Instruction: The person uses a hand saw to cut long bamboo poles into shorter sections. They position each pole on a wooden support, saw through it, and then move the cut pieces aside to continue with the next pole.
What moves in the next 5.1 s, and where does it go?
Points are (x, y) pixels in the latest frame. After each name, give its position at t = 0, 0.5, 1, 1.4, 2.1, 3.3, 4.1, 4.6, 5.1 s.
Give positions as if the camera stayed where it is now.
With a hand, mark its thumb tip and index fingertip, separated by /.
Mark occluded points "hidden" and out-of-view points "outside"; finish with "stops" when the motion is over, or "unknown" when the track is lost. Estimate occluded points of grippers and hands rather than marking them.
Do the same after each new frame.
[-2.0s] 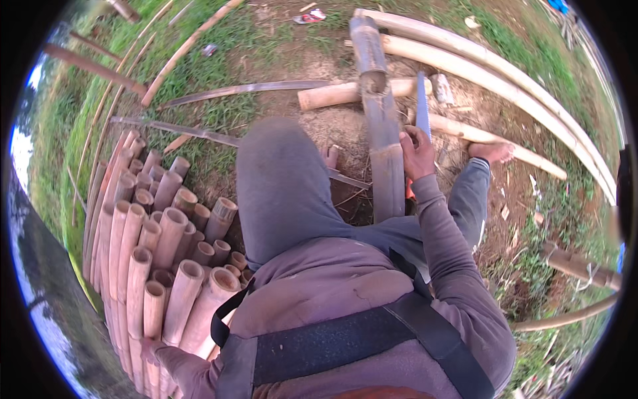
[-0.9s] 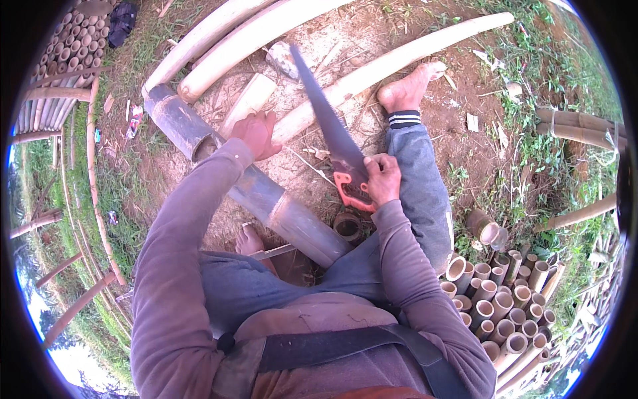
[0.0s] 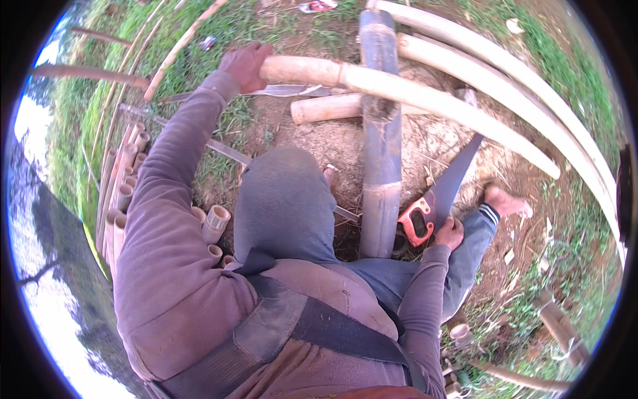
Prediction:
hand saw with orange handle: (446, 190) (454, 196) (450, 187) (442, 196) (442, 196) (442, 196) (445, 195) (451, 206) (434, 183)
long pale bamboo pole: (424, 97) (398, 106) (394, 101) (394, 101) (394, 101) (440, 111) (404, 105) (441, 120) (448, 112)
thin split bamboo measuring strip: (267, 91) (267, 91) (257, 19) (320, 62) (350, 86) (431, 105) (276, 43) (255, 81) (255, 81)
left hand: (261, 81)/(270, 51) (259, 103)/(253, 85) (227, 49)/(227, 36) (406, 107)/(415, 102) (397, 106)/(403, 98) (397, 106)/(413, 98) (235, 80)/(231, 74) (325, 87)/(317, 86) (355, 101)/(345, 83)
right hand: (451, 217)/(453, 218) (446, 215)/(457, 212) (428, 199)/(440, 188) (429, 134)/(443, 112) (495, 137)/(495, 129) (451, 221)/(460, 219) (407, 235)/(418, 224) (419, 235)/(433, 234) (407, 247)/(410, 248)

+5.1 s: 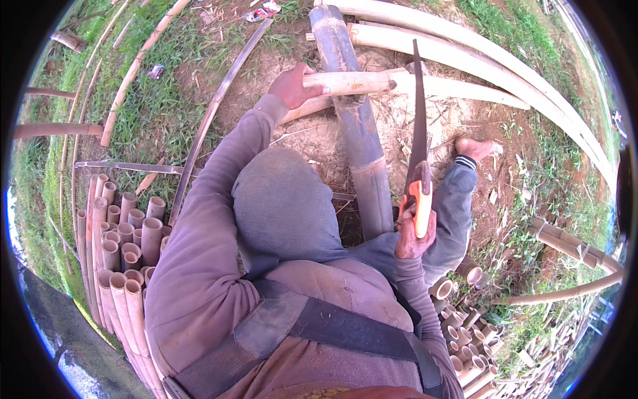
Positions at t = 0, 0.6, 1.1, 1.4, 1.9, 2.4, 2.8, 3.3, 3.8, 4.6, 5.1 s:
hand saw with orange handle: (420, 145) (366, 115) (362, 119) (361, 120) (365, 131) (371, 148) (372, 147) (369, 140) (353, 85) (358, 81) (358, 77)
long pale bamboo pole: (404, 84) (418, 80) (404, 81) (398, 81) (395, 80) (399, 81) (402, 80) (404, 79) (412, 81) (421, 82) (423, 83)
left hand: (325, 90)/(309, 75) (320, 104)/(316, 86) (317, 98)/(315, 78) (316, 99)/(313, 81) (313, 100)/(310, 80) (315, 99)/(312, 82) (315, 100)/(313, 83) (316, 99)/(313, 82) (321, 100)/(316, 81) (322, 98)/(321, 80) (327, 101)/(320, 84)
right hand: (410, 209)/(413, 209) (379, 174)/(381, 174) (375, 169)/(386, 149) (376, 171)/(388, 149) (384, 190)/(390, 172) (391, 210)/(399, 187) (396, 209)/(401, 190) (396, 200)/(403, 178) (370, 133)/(384, 125) (378, 118)/(379, 123) (377, 103)/(377, 107)

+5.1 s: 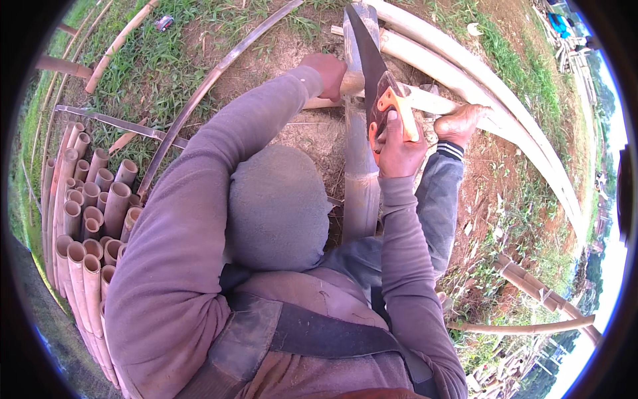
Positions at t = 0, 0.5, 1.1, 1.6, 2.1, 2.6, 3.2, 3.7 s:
right hand: (391, 112)/(389, 116) (389, 115)/(387, 119) (388, 114)/(387, 121) (385, 121)/(384, 126) (385, 124)/(384, 128) (387, 124)/(384, 132) (382, 113)/(381, 119) (386, 111)/(384, 119)

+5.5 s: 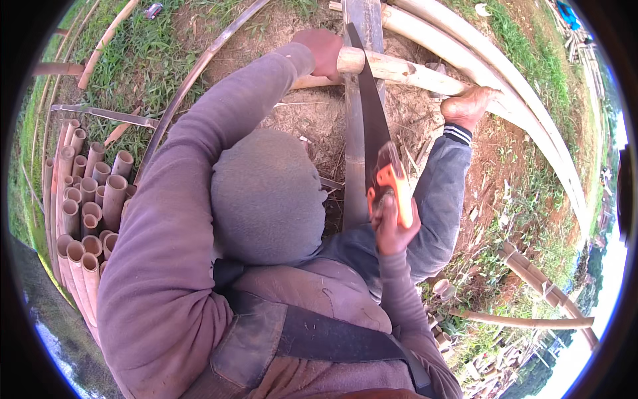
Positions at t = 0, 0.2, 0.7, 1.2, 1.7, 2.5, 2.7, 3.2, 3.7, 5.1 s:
hand saw with orange handle: (377, 135) (378, 86) (377, 102) (374, 116) (373, 118) (360, 107) (363, 132) (363, 127) (365, 131) (359, 111)
left hand: (331, 76)/(332, 55) (337, 77)/(337, 56) (339, 77)/(336, 54) (336, 74)/(336, 51) (336, 72)/(333, 49) stops
right hand: (389, 184)/(388, 182) (387, 124)/(386, 126) (387, 145)/(388, 144) (381, 161)/(383, 161) (382, 163)/(384, 157) (374, 150)/(379, 144) (373, 180)/(381, 169) (375, 173)/(379, 166) (375, 181)/(381, 174) (367, 160)/(375, 156)

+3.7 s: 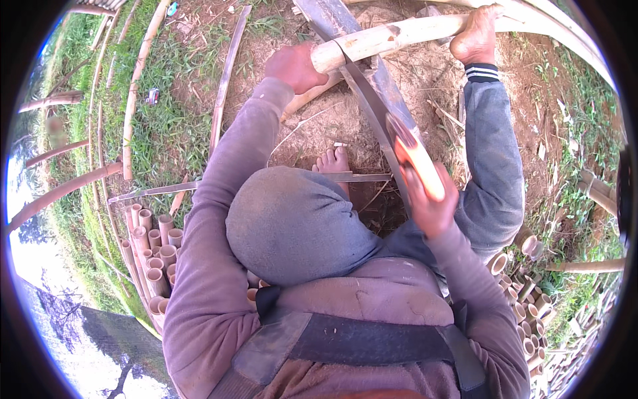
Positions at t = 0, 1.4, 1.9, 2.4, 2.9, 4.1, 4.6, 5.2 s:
hand saw with orange handle: (384, 115) (369, 98) (343, 55) (356, 79) (332, 127) (323, 116) stops
long pale bamboo pole: (405, 33) (407, 31) (408, 30) (408, 30) (434, 27) (461, 24) (282, 67) (286, 82)
left hand: (326, 79)/(307, 56) (323, 80)/(307, 53) (325, 79)/(308, 54) (323, 80)/(307, 57) (271, 47)/(284, 32) (331, 57)/(327, 22) (145, 160)/(137, 138) (195, 153)/(180, 154)
right hand: (406, 167)/(410, 156) (389, 149)/(397, 140) (370, 103)/(380, 98) (378, 120)/(387, 113) (343, 185)/(344, 165) (588, 293)/(594, 286) (447, 70)/(452, 40) (412, 56)/(397, 25)

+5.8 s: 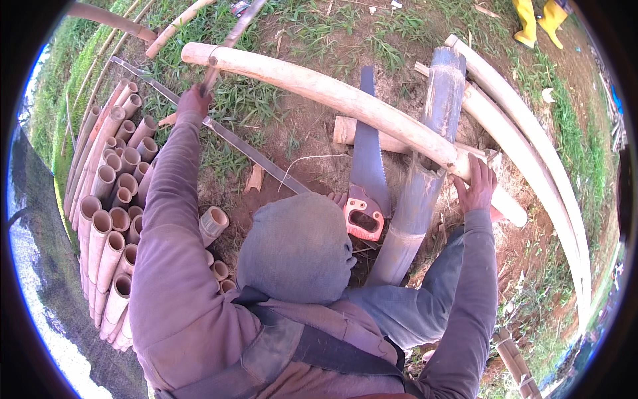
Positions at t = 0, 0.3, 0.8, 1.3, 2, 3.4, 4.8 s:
hand saw with orange handle: (367, 165) (367, 165) (367, 165) (367, 165) (367, 165) (360, 167) (435, 213)
long pale bamboo pole: (364, 107) (359, 109) (360, 120) (358, 116) (352, 112) (404, 133) (410, 137)
thin split bamboo measuring strip: (231, 40) (147, 39) (304, 78) (344, 123) (287, 106) (365, 119) (371, 123)
left hand: (210, 96)/(200, 86) (146, 69)/(131, 68) (284, 94)/(282, 75) (284, 102)/(287, 80) (266, 105)/(268, 83) (352, 122)/(357, 98) (353, 120)/(358, 97)
right hand: (454, 179)/(471, 154) (455, 179)/(472, 154) (437, 144)/(471, 118) (431, 191)/(441, 166) (381, 160)/(390, 136) (348, 235)/(353, 226) (408, 269)/(412, 276)

